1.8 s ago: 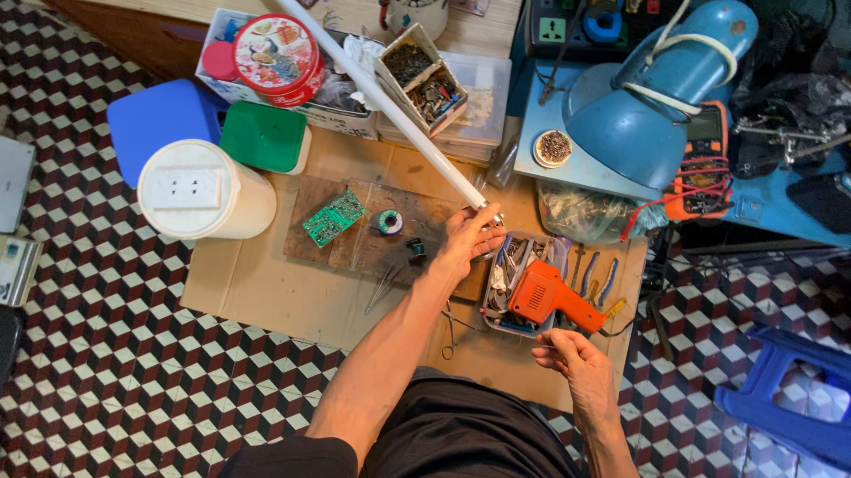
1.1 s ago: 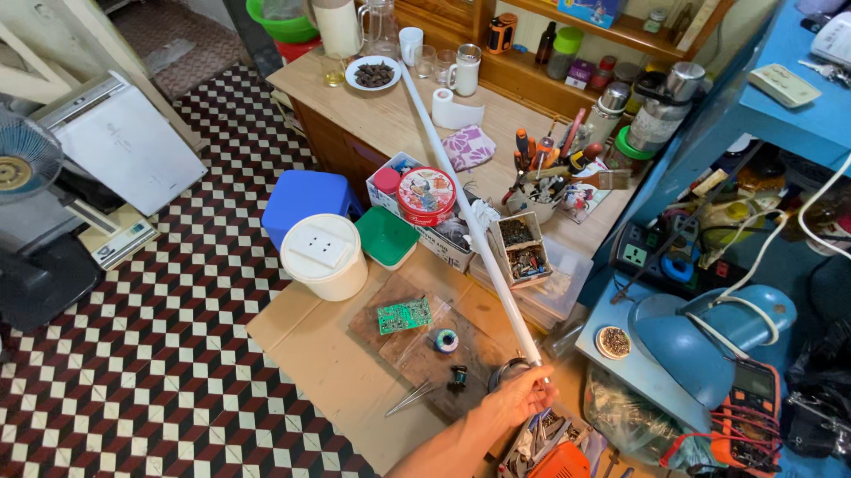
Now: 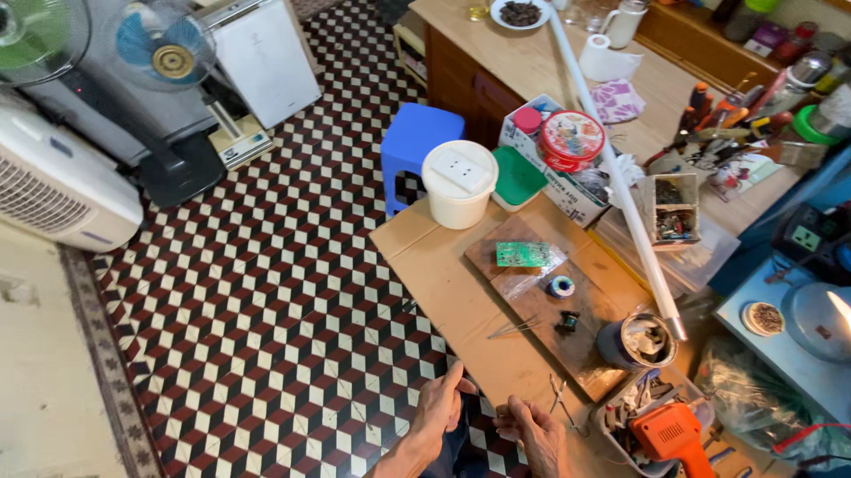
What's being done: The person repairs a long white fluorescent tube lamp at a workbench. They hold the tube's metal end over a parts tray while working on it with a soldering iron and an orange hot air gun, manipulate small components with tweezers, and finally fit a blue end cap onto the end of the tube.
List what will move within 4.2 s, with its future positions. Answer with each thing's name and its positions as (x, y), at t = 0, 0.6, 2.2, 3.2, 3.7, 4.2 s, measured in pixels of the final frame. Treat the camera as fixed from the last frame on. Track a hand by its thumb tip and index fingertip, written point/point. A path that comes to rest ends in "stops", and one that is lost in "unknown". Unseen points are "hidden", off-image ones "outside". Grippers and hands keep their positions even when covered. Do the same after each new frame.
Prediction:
left hand: (462, 361)/(476, 385) (382, 345)/(399, 349) (2, 220)/(31, 223) outside outside outside
right hand: (507, 380)/(495, 389) (424, 371)/(440, 350) unknown

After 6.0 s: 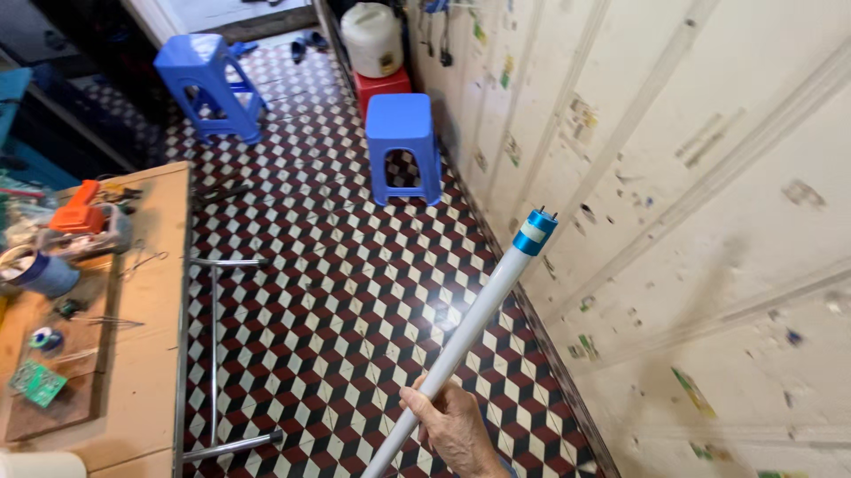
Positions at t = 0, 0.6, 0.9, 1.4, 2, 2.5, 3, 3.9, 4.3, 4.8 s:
white tube lamp with blue end: (432, 385) (272, 317) (206, 291) (173, 243) (169, 193) (154, 197) (160, 203) (171, 206) (179, 210) (180, 211)
blue end cap: (536, 231) (290, 102) (195, 127) (152, 124) (127, 91) (119, 101) (118, 109) (116, 113) (131, 110) (137, 117)
left hand: (363, 434)/(361, 441) (295, 342)/(289, 359) (250, 353)/(249, 372) (230, 335)/(225, 336) (231, 296)/(243, 307) (224, 292)/(212, 306) (232, 302)/(231, 309) (242, 300)/(255, 310) (250, 304)/(250, 316) (248, 300)/(248, 311)
right hand: (408, 388)/(411, 396) (287, 221)/(288, 240) (212, 138)/(201, 159) (162, 109)/(150, 129) (142, 85)/(135, 101) (132, 97)/(128, 111) (132, 101)/(124, 121) (131, 114)/(130, 127) (138, 111)/(144, 122) (146, 115)/(147, 129)

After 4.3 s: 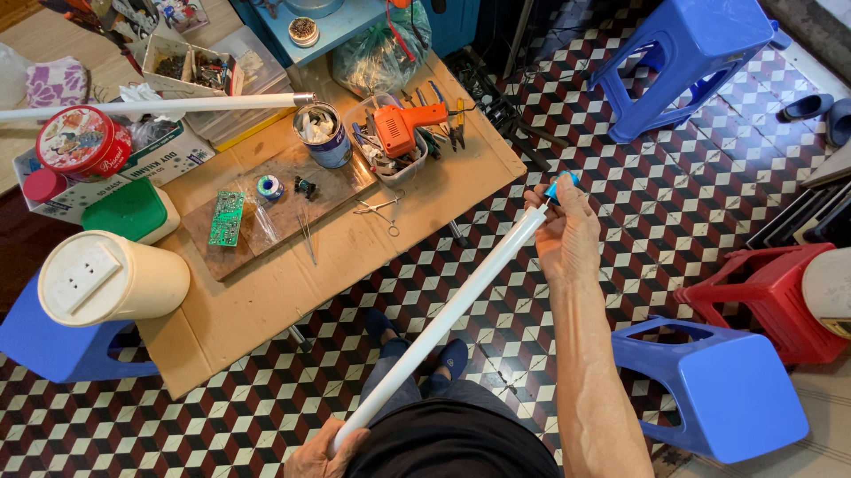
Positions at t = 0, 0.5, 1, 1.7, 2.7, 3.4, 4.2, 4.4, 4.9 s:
white tube lamp with blue end: (425, 343) (426, 339) (421, 343) (423, 353) (422, 355) stops
blue end cap: (561, 187) (555, 193) (539, 203) (542, 217) (539, 218) (535, 219) (531, 219) (532, 220) (529, 225)
left hand: (363, 430)/(355, 421) (366, 426)/(358, 418) (372, 431)/(375, 418) (363, 443)/(356, 438) (363, 445)/(357, 440) (361, 446)/(354, 440) (360, 448)/(353, 441) (360, 447)/(354, 441) (361, 447)/(359, 436)
right hand: (569, 180)/(557, 185) (569, 187)/(552, 182) (553, 203)/(548, 181) (556, 210)/(548, 214) (552, 213)/(544, 216) (546, 214)/(534, 217) (541, 216)/(528, 210) (542, 217)/(526, 211) (538, 224)/(525, 220)

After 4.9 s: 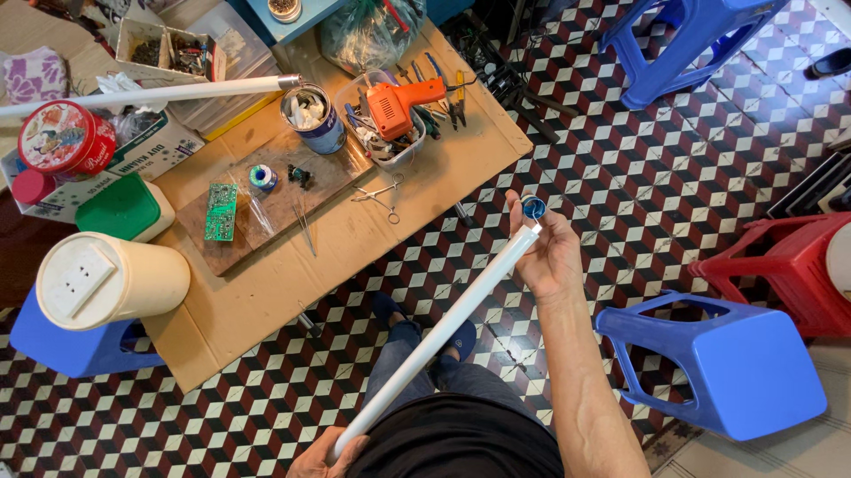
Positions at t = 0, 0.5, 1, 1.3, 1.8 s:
left hand: (368, 435)/(366, 424) (365, 429)/(352, 422) (366, 426)/(354, 419) (370, 423)/(357, 416) (359, 414)/(352, 404)

